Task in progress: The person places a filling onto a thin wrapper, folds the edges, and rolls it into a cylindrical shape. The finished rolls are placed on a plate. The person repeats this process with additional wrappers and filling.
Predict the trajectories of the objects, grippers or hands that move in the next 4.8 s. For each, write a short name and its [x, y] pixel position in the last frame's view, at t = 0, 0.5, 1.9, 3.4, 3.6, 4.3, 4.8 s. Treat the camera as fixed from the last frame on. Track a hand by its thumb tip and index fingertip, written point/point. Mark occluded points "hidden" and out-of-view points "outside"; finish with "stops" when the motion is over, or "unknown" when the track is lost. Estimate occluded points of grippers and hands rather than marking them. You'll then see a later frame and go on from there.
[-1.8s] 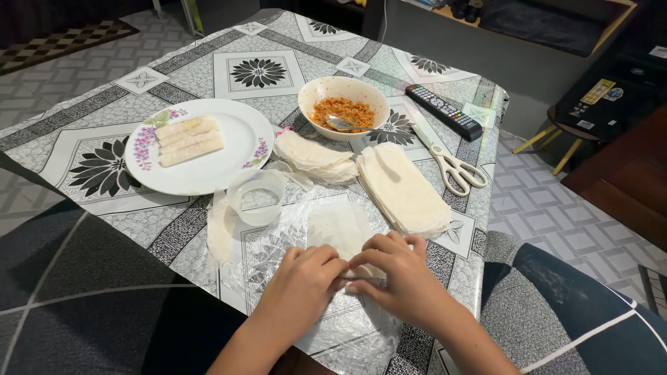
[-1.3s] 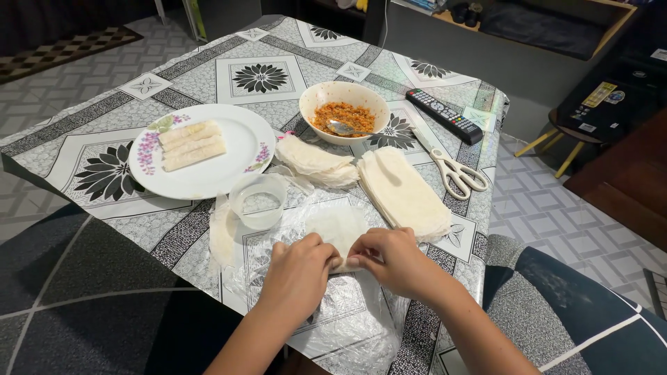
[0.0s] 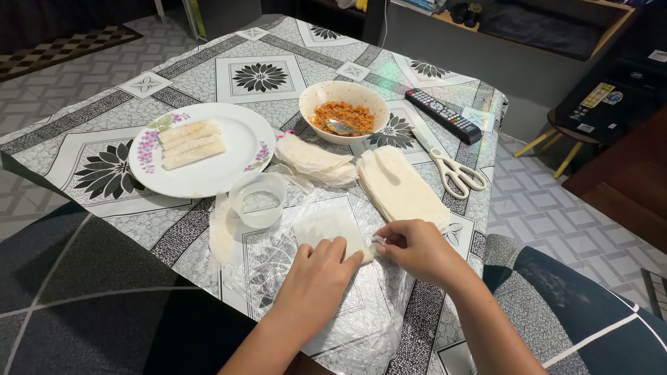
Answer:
thin white spring roll wrapper with filling: [338, 237] [337, 237] [333, 243] [324, 258] [324, 258] [323, 255] [322, 251]
left hand: [343, 274]/[358, 256] [343, 275]/[356, 255] [346, 271]/[341, 258] [298, 270]/[302, 264] [298, 275]/[300, 268] [319, 277]/[314, 270] [310, 260]/[306, 262]
right hand: [377, 249]/[376, 240] [376, 252]/[381, 251] [363, 274]/[348, 258] [359, 305]/[311, 272] [357, 302]/[312, 271] [350, 267]/[340, 256] [345, 253]/[336, 246]

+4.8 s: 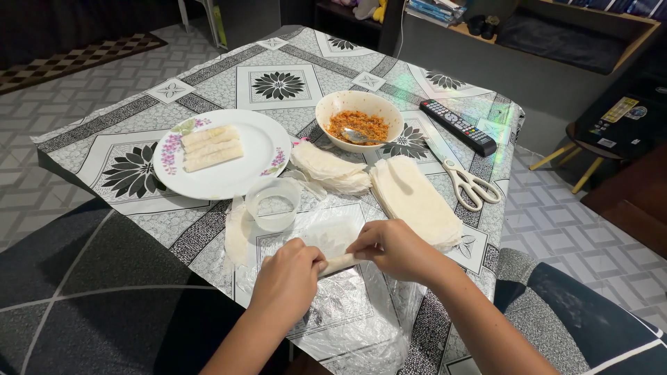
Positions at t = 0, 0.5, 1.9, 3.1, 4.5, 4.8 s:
thin white spring roll wrapper with filling: [335, 256] [340, 248] [339, 242] stops
left hand: [323, 265]/[319, 266] [329, 275]/[337, 268] [327, 259]/[338, 244] [328, 261]/[329, 241] [322, 266]/[332, 236] [337, 256]/[332, 247]
right hand: [357, 259]/[349, 252] [355, 254]/[354, 246] [358, 245]/[355, 238] [352, 236]/[353, 231] [359, 240]/[355, 234] [357, 252]/[358, 235]

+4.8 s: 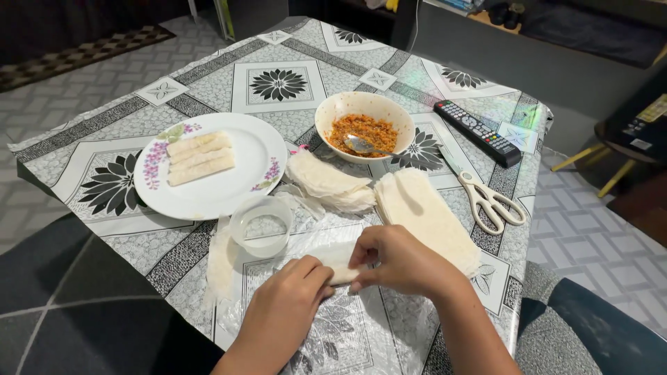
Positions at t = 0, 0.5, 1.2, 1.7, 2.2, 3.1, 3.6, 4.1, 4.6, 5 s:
thin white spring roll wrapper with filling: [338, 271] [330, 262] [342, 257] [338, 226] [340, 210] [314, 243] [231, 232] [214, 240] [245, 225] [244, 222]
left hand: [331, 293]/[326, 282] [321, 269]/[323, 262] [324, 276]/[331, 265] [331, 220]/[341, 217] [331, 223]/[340, 210] [312, 249]/[320, 232] [231, 239]/[235, 209] [217, 225]/[228, 209] [243, 226]/[259, 215] [245, 223]/[259, 213]
right hand: [353, 289]/[356, 267] [348, 264]/[354, 260] [358, 233]/[359, 230] [347, 227]/[344, 200] [340, 234]/[339, 216] [355, 220]/[343, 196] [287, 265]/[296, 215] [260, 232]/[263, 226] [272, 258]/[264, 204] [262, 271]/[263, 207]

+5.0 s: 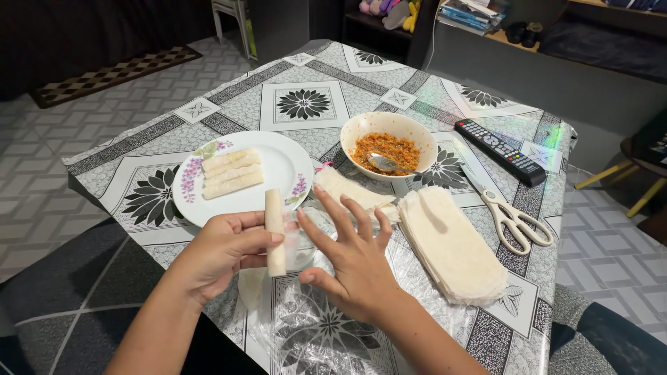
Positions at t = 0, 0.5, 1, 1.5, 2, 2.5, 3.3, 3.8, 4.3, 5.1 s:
thin white spring roll wrapper with filling: [275, 232] [264, 231] [265, 218] [260, 214] [253, 207] [264, 221] [276, 243] [274, 240] [272, 237] [302, 246]
left hand: [277, 233]/[288, 223] [265, 231]/[279, 221] [265, 220]/[278, 208] [259, 214]/[271, 201] [249, 208]/[261, 195] [265, 220]/[278, 210] [279, 239]/[288, 217] [278, 236]/[291, 222] [277, 236]/[286, 217] [288, 266]/[306, 218]
right hand: [296, 280]/[295, 218] [292, 274]/[300, 228] [292, 288]/[288, 226] [279, 297]/[287, 222] [280, 295]/[289, 221] [280, 287]/[299, 249] [294, 275]/[297, 211] [284, 292]/[297, 215] [282, 293]/[301, 216] [304, 253]/[306, 217]

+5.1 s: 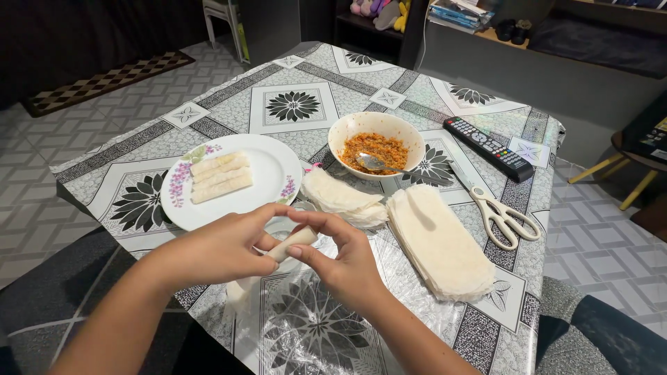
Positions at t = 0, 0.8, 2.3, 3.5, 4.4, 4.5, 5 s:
thin white spring roll wrapper with filling: [289, 246] [278, 243] [256, 210] [258, 196] [253, 204] [253, 205] [261, 210]
left hand: [275, 266]/[294, 218] [282, 253]/[293, 212] [257, 212]/[264, 196] [258, 196]/[267, 181] [252, 204]/[263, 191] [253, 205]/[264, 190] [263, 207]/[276, 196]
right hand: [291, 252]/[293, 217] [317, 224]/[322, 186] [277, 271]/[286, 223] [255, 293]/[274, 219] [266, 275]/[283, 249] [275, 260]/[281, 236] [273, 260]/[291, 200]

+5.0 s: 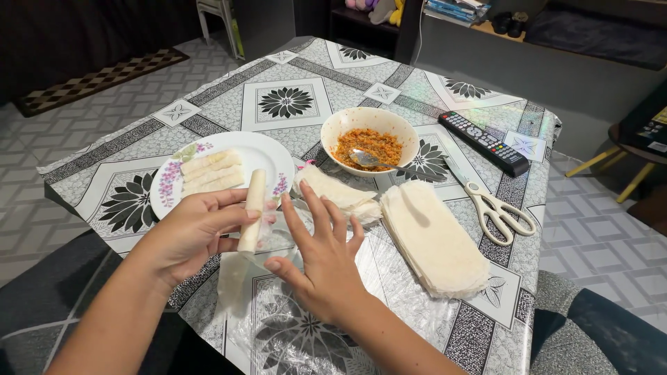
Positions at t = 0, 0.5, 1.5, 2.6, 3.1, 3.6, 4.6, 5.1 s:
thin white spring roll wrapper with filling: [252, 211] [262, 223] [297, 262] [342, 350] [339, 332] [336, 311] [336, 326] [344, 322]
left hand: [253, 209]/[268, 197] [264, 218]/[277, 209] [285, 279]/[307, 243] [328, 361]/[341, 345] [323, 349]/[326, 328] [314, 319]/[324, 311] [318, 332]/[320, 328] [325, 360]/[338, 329]
right hand: [265, 264]/[283, 201] [268, 258]/[288, 199] [305, 278]/[302, 250] [365, 347]/[365, 331] [353, 339]/[358, 326] [355, 316]/[354, 307] [355, 331]/[355, 318] [354, 326]/[342, 314]

